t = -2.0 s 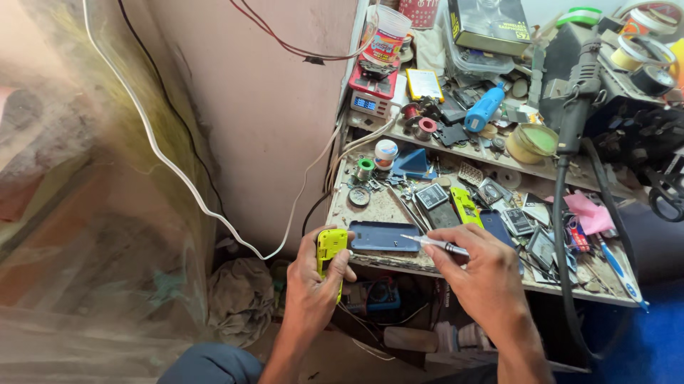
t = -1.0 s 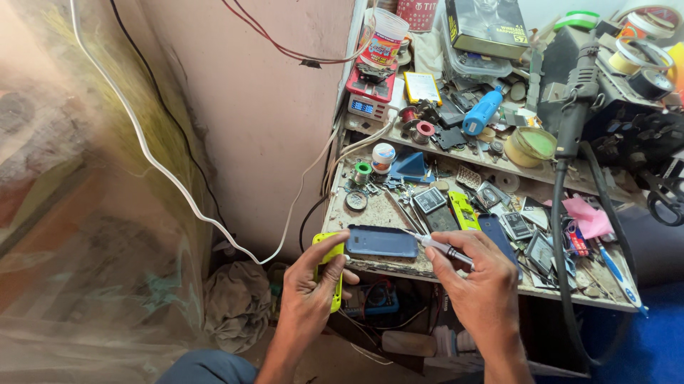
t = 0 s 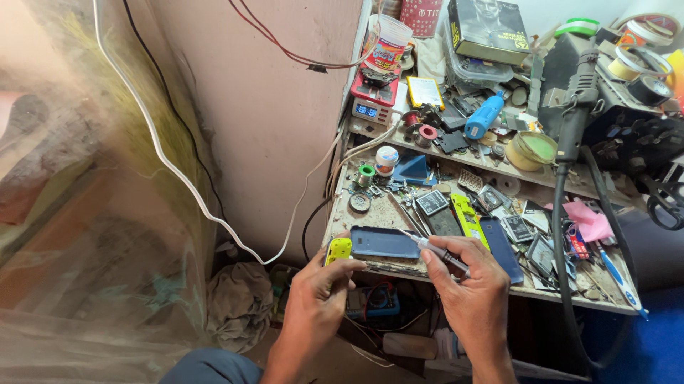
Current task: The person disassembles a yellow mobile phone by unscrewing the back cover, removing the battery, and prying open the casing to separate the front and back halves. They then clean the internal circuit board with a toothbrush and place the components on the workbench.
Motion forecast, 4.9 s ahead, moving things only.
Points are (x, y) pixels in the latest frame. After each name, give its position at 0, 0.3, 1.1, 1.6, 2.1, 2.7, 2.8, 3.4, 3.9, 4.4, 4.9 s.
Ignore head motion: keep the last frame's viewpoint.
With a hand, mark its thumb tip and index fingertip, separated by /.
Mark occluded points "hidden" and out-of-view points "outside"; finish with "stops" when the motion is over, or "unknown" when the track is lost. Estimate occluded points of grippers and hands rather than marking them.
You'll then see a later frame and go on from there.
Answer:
yellow and blue keypad phone: (336, 262) (344, 284) (360, 338) (378, 348) (374, 362) (391, 367) (394, 366) (405, 356) (425, 357) (439, 354) (454, 352)
small silver screwdriver: (436, 250) (446, 274) (462, 316) (457, 339) (448, 362) (474, 378) (478, 377) outside (485, 376) (500, 374) (531, 380)
left hand: (346, 279)/(361, 265) (351, 307)/(366, 293) (384, 328)/(390, 311) (404, 336)/(405, 307) (393, 347)/(402, 335) (411, 355)/(420, 348) (414, 356)/(423, 351) (430, 367)/(435, 357) (451, 371)/(453, 362) (457, 372)/(464, 361) outside/(477, 360)
right hand: (428, 254)/(433, 239) (438, 278)/(442, 263) (459, 322)/(461, 304) (458, 347)/(456, 327) (448, 373)/(447, 354) outside/(474, 366) outside/(476, 370) outside/(494, 378) outside/(490, 366) outside/(510, 359) (534, 383)/(536, 362)

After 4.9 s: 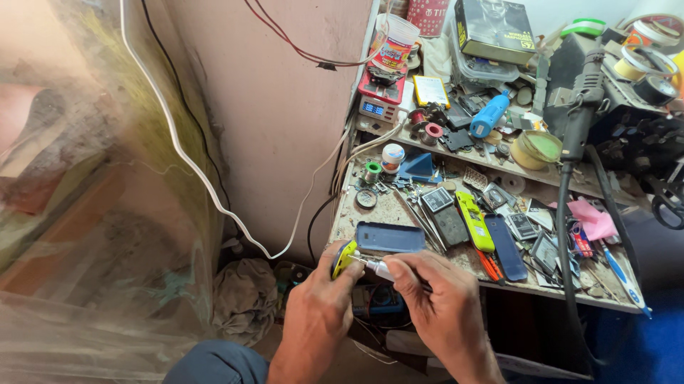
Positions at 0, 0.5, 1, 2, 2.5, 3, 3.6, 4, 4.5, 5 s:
yellow and blue keypad phone: (343, 261) (356, 262) (357, 260) (362, 256) (359, 252) (346, 265) stops
small silver screwdriver: (385, 270) (396, 270) (400, 269) (397, 263) (434, 246) (422, 269) (421, 274) (422, 276) (399, 280) (382, 284)
left hand: (340, 298)/(359, 267) (351, 298)/(369, 260) (355, 293)/(370, 259) (361, 287)/(373, 254) (367, 278)/(377, 254) (370, 264)/(376, 254) (369, 266)/(375, 256) (364, 266)/(352, 223) (362, 264)/(328, 217) (356, 272)/(336, 224)
right hand: (386, 271)/(393, 257) (395, 273)/(400, 263) (396, 272)/(400, 257) (397, 271)/(398, 260) (426, 246)/(427, 236) (416, 278)/(419, 262) (412, 282)/(411, 264) (415, 283)/(415, 264) (387, 283)/(392, 265) (377, 291)/(380, 271)

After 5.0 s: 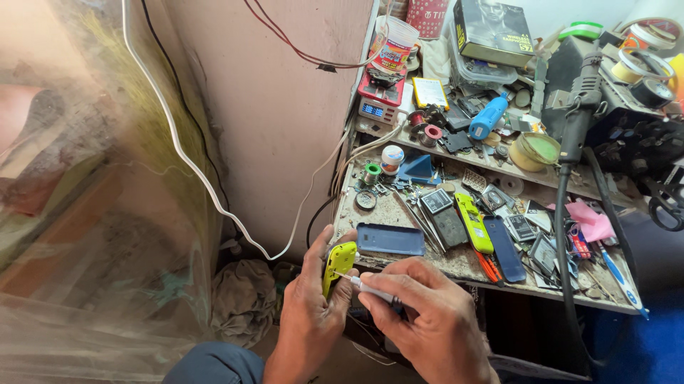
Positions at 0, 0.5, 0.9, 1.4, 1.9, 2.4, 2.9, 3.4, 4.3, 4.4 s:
yellow and blue keypad phone: (337, 272) (341, 273) (344, 279) (348, 282) (351, 283) (353, 285) (357, 287) (357, 284) (343, 279) (346, 277)
dark blue phone back cover: (390, 240) (390, 240) (390, 240) (390, 240) (390, 240) (390, 240) (390, 240) (390, 240) (405, 235) (410, 236)
small silver screwdriver: (372, 289) (377, 295) (370, 297) (375, 305) (377, 305) (375, 304) (377, 306) (391, 306) (450, 241) (453, 255)
left hand: (348, 276)/(327, 228) (349, 277)/(336, 232) (352, 281)/(344, 237) (356, 286)/(348, 241) (359, 286)/(353, 242) (359, 286)/(352, 244) (362, 292)/(356, 246) (362, 287)/(353, 244) (321, 258)/(354, 242) (325, 260)/(352, 240)
right hand: (367, 296)/(370, 276) (368, 296)/(377, 277) (372, 305)/(380, 291) (376, 308)/(380, 294) (380, 305)/(385, 296) (378, 310)/(381, 298) (380, 313)/(379, 301) (394, 314)/(391, 300) (435, 244)/(443, 240) (440, 251)/(450, 247)

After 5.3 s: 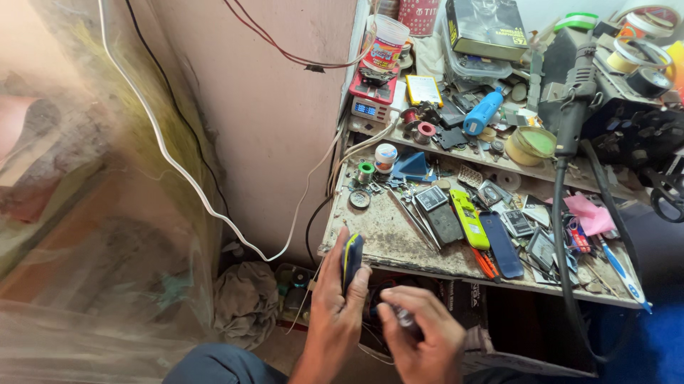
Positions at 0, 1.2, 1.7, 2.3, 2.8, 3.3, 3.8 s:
yellow and blue keypad phone: (348, 266) (395, 317) (400, 315) (378, 275) (388, 232) (396, 198) (396, 198)
dark blue phone back cover: (355, 262) (402, 325) (410, 323) (392, 281) hidden hidden hidden
small silver screwdriver: (404, 317) (462, 315) (472, 323) (507, 293) (474, 261) (470, 332) (406, 357)
yellow phone with open back: (470, 219) (470, 219) (470, 219) (470, 219) (463, 222) (444, 259) (349, 333)
left hand: (363, 272)/(342, 231) (396, 344)/(398, 313) (389, 336)/(395, 304) (374, 297)/(373, 266) (401, 220)/(418, 187) (405, 259)/(398, 222) (333, 312)/(356, 279)
right hand: (382, 309)/(388, 295) (427, 320)/(424, 305) (429, 326)/(436, 304) (473, 283)/(487, 268) (468, 256)/(479, 241) (454, 303)/(470, 300) (391, 372)/(399, 329)

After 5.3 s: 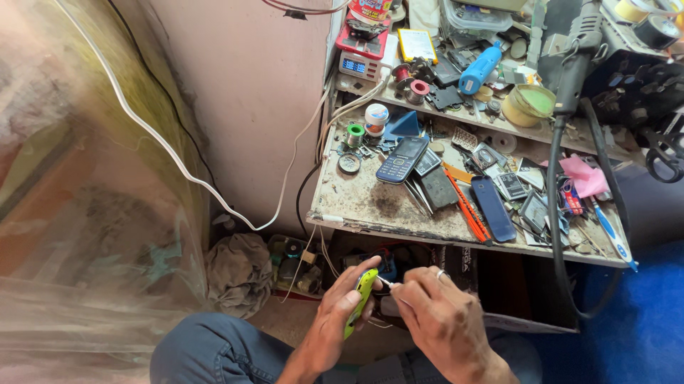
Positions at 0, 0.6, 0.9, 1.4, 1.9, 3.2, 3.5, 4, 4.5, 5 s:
small silver screwdriver: (395, 287) (405, 285) (408, 282) (405, 282) (420, 260) (404, 257) (388, 273) (371, 273) (389, 281) (390, 279)
yellow phone with open back: (359, 302) (356, 298) (356, 298) (353, 298) (347, 296) (342, 292) (345, 293) stops
left hand: (355, 295)/(377, 259) (352, 287)/(373, 252) (352, 287)/(373, 252) (350, 287)/(371, 253) (338, 276)/(363, 245) (334, 271)/(357, 237) (336, 276)/(358, 241) (347, 281)/(359, 244) stops
right hand: (393, 297)/(401, 288) (394, 290)/(393, 258) (392, 282)/(392, 252) (390, 285)/(394, 260) (410, 263)/(414, 247) (400, 267)/(397, 246) (375, 278)/(372, 259) (375, 279)/(379, 268) (378, 285)/(376, 252) (378, 286)/(377, 256)

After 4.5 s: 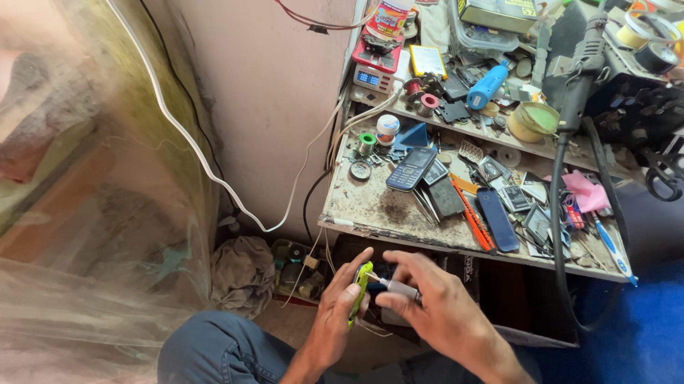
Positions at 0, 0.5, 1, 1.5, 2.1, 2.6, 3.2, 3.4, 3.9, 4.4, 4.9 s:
small silver screwdriver: (398, 287) (397, 285) (401, 287) (454, 227) (420, 267) (388, 304) (373, 295) (377, 295) (364, 290) (360, 287) (372, 292)
yellow phone with open back: (358, 292) (359, 294) (359, 298) (351, 296) (349, 295) (343, 296) (345, 298) (348, 298) (351, 295) (346, 292) (346, 292)
left hand: (354, 286)/(367, 252) (355, 286)/(369, 252) (355, 287)/(369, 253) (343, 278)/(361, 246) (337, 274)/(360, 245) (321, 271)/(352, 246) (328, 274)/(356, 249) (332, 274)/(359, 248) (342, 283)/(358, 248) (338, 280)/(353, 244) (337, 281)/(353, 244)
right hand: (386, 290)/(385, 258) (386, 292)/(385, 262) (386, 291)/(389, 274) (441, 225)/(438, 215) (422, 208)/(424, 200) (376, 314)/(377, 293) (363, 302)/(358, 284) (365, 302)/(361, 281) (369, 297)/(371, 288) (363, 298)/(365, 284) (366, 296)/(364, 274)

